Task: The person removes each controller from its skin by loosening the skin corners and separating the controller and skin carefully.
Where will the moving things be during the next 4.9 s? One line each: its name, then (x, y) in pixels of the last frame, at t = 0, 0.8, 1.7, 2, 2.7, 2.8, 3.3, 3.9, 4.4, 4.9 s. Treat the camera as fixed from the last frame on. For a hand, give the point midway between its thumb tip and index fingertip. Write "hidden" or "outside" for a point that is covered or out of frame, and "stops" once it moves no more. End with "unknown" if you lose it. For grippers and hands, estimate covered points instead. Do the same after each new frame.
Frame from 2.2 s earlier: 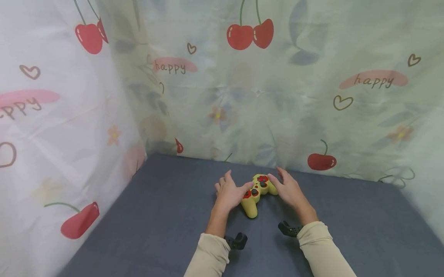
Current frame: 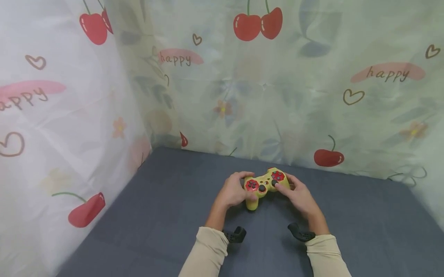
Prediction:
left hand: (255, 184) (259, 179) (262, 165) (265, 168) (263, 174) (263, 174) (262, 174) (261, 175) (258, 173) (255, 169)
right hand: (276, 177) (281, 170) (281, 166) (282, 166) (278, 179) (277, 180) (277, 182) (274, 184) (272, 183) (269, 186)

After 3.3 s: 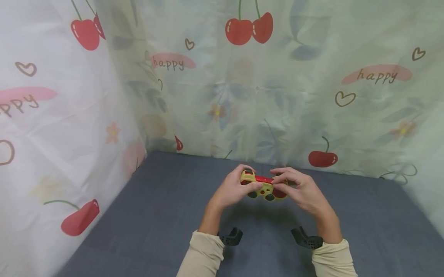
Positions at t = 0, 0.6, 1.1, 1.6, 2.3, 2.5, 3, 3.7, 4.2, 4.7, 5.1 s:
red game controller: (264, 183) (262, 185) (260, 185) (258, 187) (259, 190) (258, 190) (259, 195) (260, 197) (261, 198) (257, 196) (257, 194)
yellow silicone controller skin: (264, 189) (262, 191) (260, 190) (255, 192) (257, 196) (256, 196) (256, 201) (258, 202) (260, 202) (257, 200) (256, 198)
left hand: (256, 177) (256, 178) (253, 176) (250, 172) (253, 178) (253, 178) (255, 185) (256, 187) (256, 188) (252, 187) (250, 184)
right hand: (271, 184) (269, 186) (267, 186) (264, 188) (266, 189) (265, 189) (263, 197) (269, 197) (271, 197) stops

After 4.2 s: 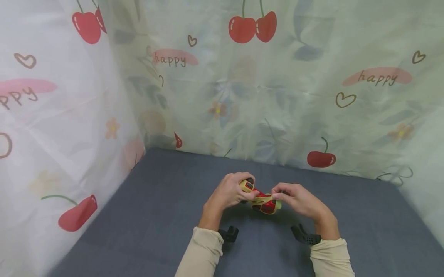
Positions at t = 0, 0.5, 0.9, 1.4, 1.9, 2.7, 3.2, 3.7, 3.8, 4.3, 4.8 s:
red game controller: (260, 197) (257, 195) (256, 193) (254, 192) (254, 186) (265, 176) (268, 178) (273, 179) (275, 180) (272, 180) (273, 187)
yellow silicone controller skin: (259, 201) (256, 199) (255, 197) (252, 196) (253, 191) (263, 182) (267, 184) (273, 186) (275, 185) (272, 186) (275, 193)
left hand: (255, 187) (252, 186) (250, 182) (246, 181) (246, 174) (254, 168) (260, 170) (264, 173) (265, 172) (266, 175) (265, 182)
right hand: (270, 196) (271, 196) (272, 195) (270, 198) (271, 185) (280, 168) (274, 172) (279, 173) (280, 173) (279, 172) (278, 179)

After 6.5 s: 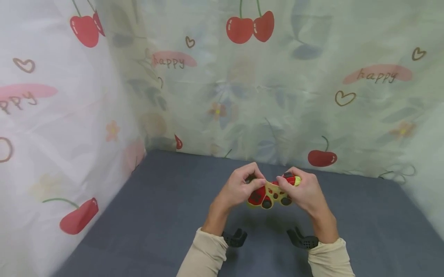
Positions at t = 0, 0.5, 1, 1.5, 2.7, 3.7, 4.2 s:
red game controller: (272, 189) (270, 189) (266, 188) (268, 187) (277, 182) (285, 176) (283, 176)
yellow silicone controller skin: (273, 193) (271, 193) (267, 191) (268, 191) (278, 186) (285, 183) (283, 182)
left hand: (264, 181) (259, 178) (254, 173) (254, 172) (259, 173) (263, 176) (263, 174)
right hand: (279, 179) (276, 181) (272, 179) (274, 180) (289, 174) (299, 172) (299, 172)

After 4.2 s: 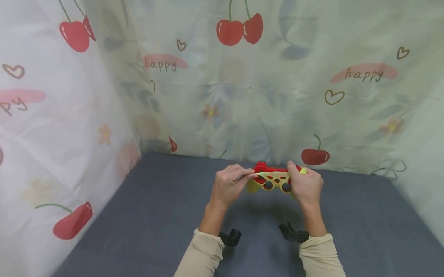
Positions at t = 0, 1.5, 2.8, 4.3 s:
red game controller: (275, 175) (265, 171) (250, 163) (255, 166)
yellow silicone controller skin: (275, 181) (265, 177) (251, 168) (255, 171)
left hand: (255, 173) (258, 171) (245, 161) (250, 164)
right hand: (291, 171) (279, 163) (276, 168) (264, 170)

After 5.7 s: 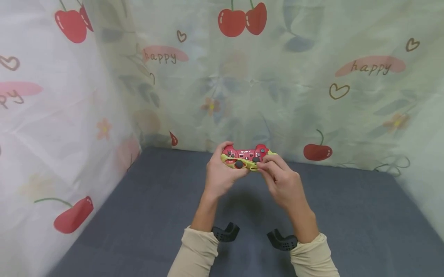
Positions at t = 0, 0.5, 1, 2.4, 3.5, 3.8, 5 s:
red game controller: (246, 156) (247, 155) (247, 154) (267, 163) (266, 167) (265, 168) (272, 164)
yellow silicone controller skin: (248, 164) (250, 164) (249, 163) (268, 173) (268, 178) (267, 179) (274, 176)
left hand: (241, 154) (241, 153) (241, 152) (259, 161) (253, 177) (254, 179) (258, 174)
right hand: (257, 168) (259, 165) (265, 163) (280, 154) (278, 156) (277, 157) (283, 154)

